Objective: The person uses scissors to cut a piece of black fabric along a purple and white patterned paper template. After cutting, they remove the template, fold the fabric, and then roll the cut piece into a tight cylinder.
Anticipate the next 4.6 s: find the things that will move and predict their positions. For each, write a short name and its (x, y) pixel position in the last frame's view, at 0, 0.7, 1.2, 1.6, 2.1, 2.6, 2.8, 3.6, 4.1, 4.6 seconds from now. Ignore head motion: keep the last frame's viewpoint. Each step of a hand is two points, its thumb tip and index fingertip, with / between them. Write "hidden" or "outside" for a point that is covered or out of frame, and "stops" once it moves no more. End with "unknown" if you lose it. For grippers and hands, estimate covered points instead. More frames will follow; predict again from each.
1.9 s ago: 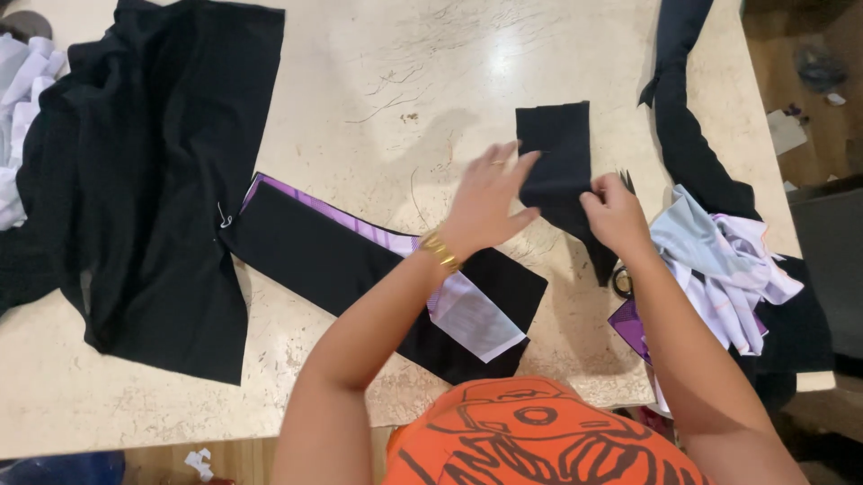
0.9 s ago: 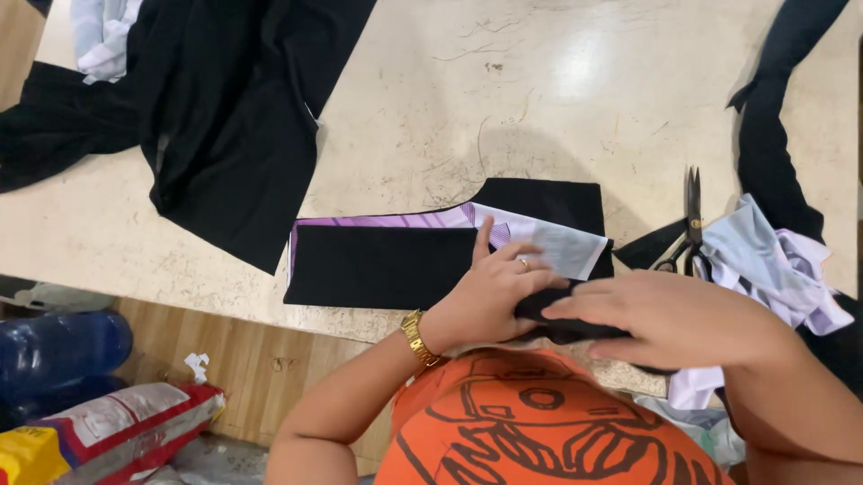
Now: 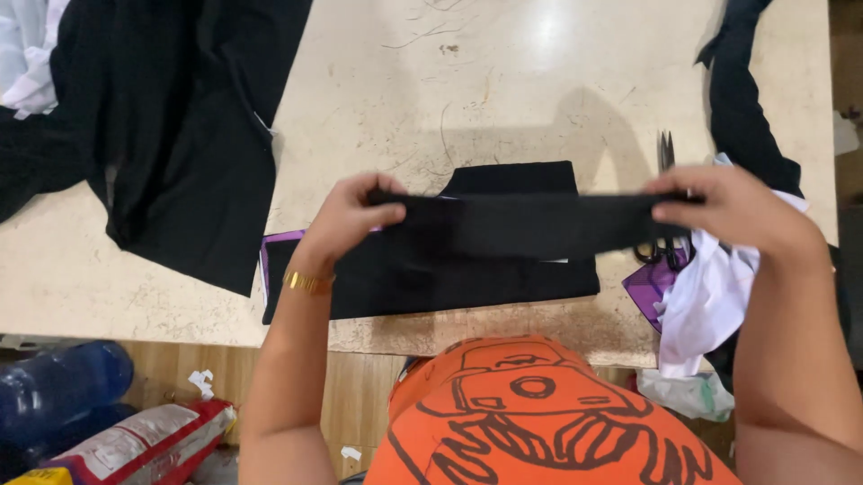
black fabric piece with curved end: (526, 224) (529, 139) (530, 131) stops
left hand: (404, 211)/(403, 197) (431, 131)/(414, 100) (432, 173)/(435, 153) (433, 172)/(432, 168) (431, 169)/(433, 165) (434, 182)/(436, 177) (436, 179)/(433, 173) (436, 142)/(432, 119) (443, 161)/(437, 153) (436, 165)/(436, 163)
right hand: (658, 213)/(640, 198) (624, 114)/(628, 80) (605, 145)/(605, 124) (594, 149)/(594, 144) (598, 146)/(597, 142) (601, 147)/(599, 142) (601, 146)/(597, 139) (596, 142)/(601, 124) (593, 145)/(595, 136) (588, 147)/(588, 145)

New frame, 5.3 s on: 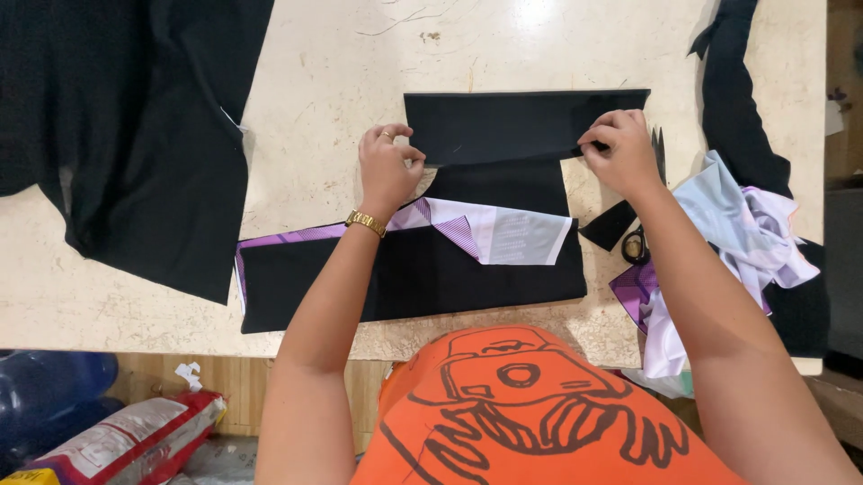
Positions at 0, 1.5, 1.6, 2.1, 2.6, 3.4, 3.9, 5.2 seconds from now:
purple and white patterned template: (460, 228) (460, 228) (460, 228) (460, 228) (460, 228) (480, 229) (481, 189) (466, 184)
left hand: (420, 161)/(422, 159) (420, 163)/(423, 164) (420, 163)/(424, 164) (418, 166)/(424, 168) (422, 169)/(424, 169) (464, 244)/(463, 224) (470, 168)/(468, 162) (462, 246)/(441, 217)
right hand: (585, 145)/(583, 143) (585, 151)/(580, 147) (585, 150)/(580, 147) (585, 151)/(581, 148) (586, 155)/(584, 149) (551, 263)/(552, 250) (574, 182)/(576, 183) (653, 252)/(673, 238)

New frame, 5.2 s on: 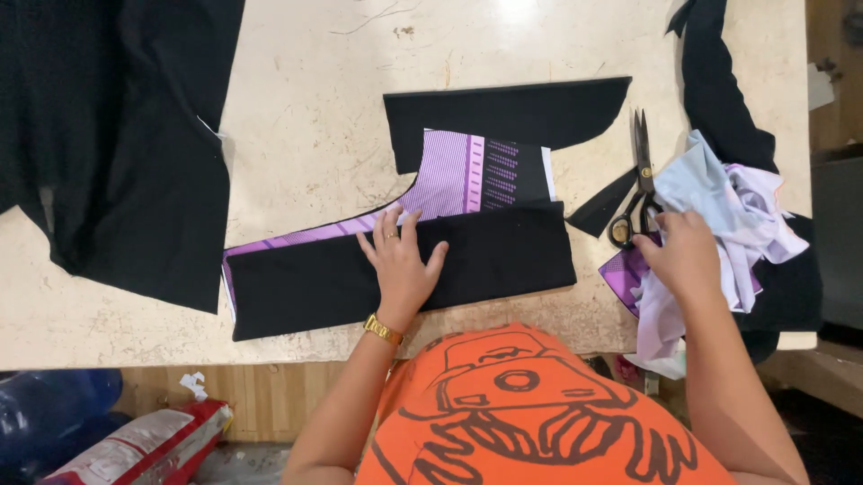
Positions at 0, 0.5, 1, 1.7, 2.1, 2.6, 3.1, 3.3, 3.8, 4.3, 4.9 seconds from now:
black tailor's scissors: (645, 181) (671, 222) (764, 182) (646, 150) (629, 151) (680, 95) (677, 53) (675, 49) (659, 57) (637, 44) (593, 58)
left hand: (443, 243)/(421, 214) (475, 254)/(438, 224) (525, 185)/(495, 150) (537, 186)/(508, 146) stops
right hand: (638, 237)/(657, 222) (612, 227)/(647, 232) (661, 226)/(654, 217) (587, 221)/(579, 235) (572, 225)/(572, 234) (617, 196)/(621, 213) (641, 156)/(654, 161) (640, 154)/(653, 157) (638, 168)/(659, 162) (611, 159)/(637, 147) (590, 160)/(610, 153)

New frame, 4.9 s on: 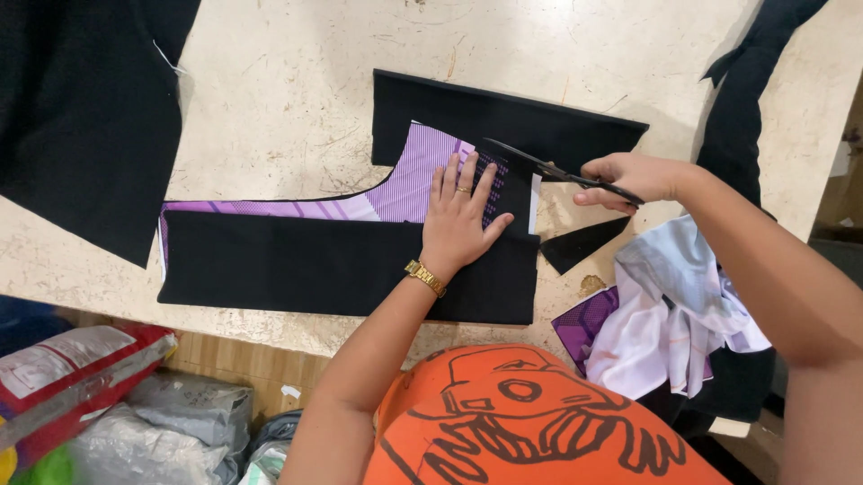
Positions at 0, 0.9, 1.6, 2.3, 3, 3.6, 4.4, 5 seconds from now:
black tailor's scissors: (560, 174) (528, 158) (497, 145) (492, 156) (394, 261) (350, 236) (349, 223) (363, 207)
left hand: (514, 216)/(494, 164) (513, 216)/(491, 165) (511, 218)/(488, 167) (509, 213)/(488, 168) (367, 162)/(364, 125) stops
right hand: (575, 204)/(598, 202) (540, 190)/(571, 187) (510, 178)/(545, 170) (505, 193)/(549, 182) (396, 281)/(394, 304) (345, 248)/(337, 274) (335, 228)/(340, 259) (343, 209)/(351, 240)

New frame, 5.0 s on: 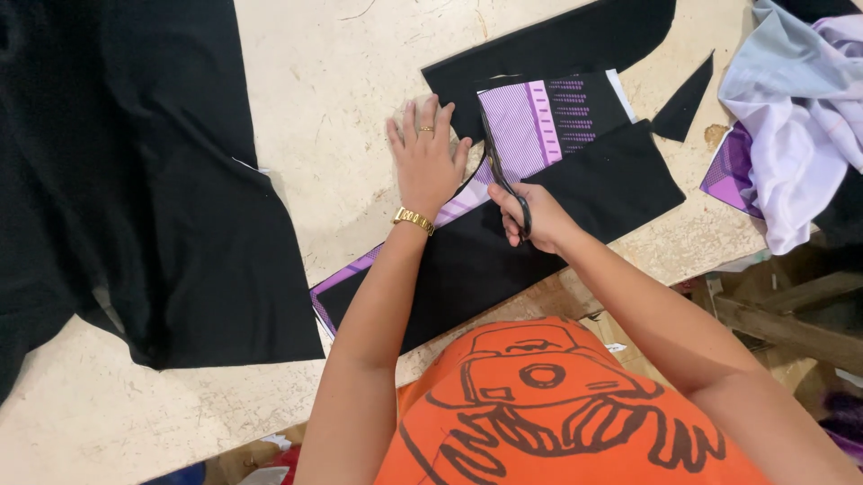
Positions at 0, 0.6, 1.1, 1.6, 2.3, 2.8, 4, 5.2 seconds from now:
black fabric piece with curved end: (553, 48) (553, 48) (558, 50) (613, 85) (690, 133) hidden hidden hidden
black tailor's scissors: (499, 172) (496, 154) (556, 173) (847, 136) outside (761, 77) (795, 86) (795, 86)
purple and white patterned template: (514, 136) (514, 136) (514, 136) (514, 136) (514, 136) (514, 136) (509, 164) (539, 129)
long black fabric wedge: hidden hidden hidden hidden (574, 84) (574, 84) (574, 84) (581, 23)
left hand: (469, 139)/(451, 106) (467, 141)/(450, 108) (453, 120)/(443, 107) unknown
right hand: (484, 184)/(501, 210) (485, 162)/(502, 191) (558, 164)/(560, 204) (786, 172)/(787, 196) outside (721, 116)/(750, 116) (573, 191)/(575, 173) (599, 6)/outside

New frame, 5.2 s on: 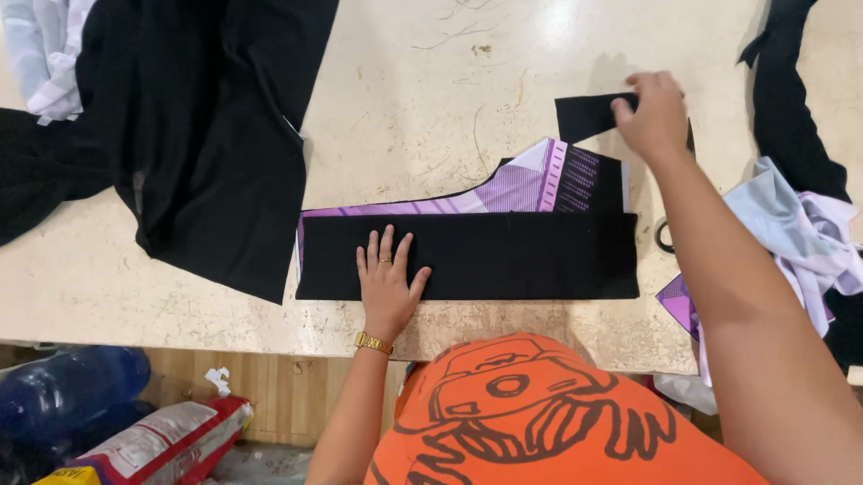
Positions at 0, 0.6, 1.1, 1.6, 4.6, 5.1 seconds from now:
long black fabric wedge: (593, 115) (611, 107) stops
white and lavender printed fabric: (789, 242) (773, 261) (759, 248) (737, 228) (497, 110) (510, 271)
left hand: (427, 268)/(411, 236) (422, 266)/(401, 237) (438, 268)/(418, 236) (557, 226)/(544, 210) (170, 176)/(151, 136) (248, 330)/(248, 320)
right hand: (615, 107)/(626, 89) (786, 228)/(860, 213) unknown

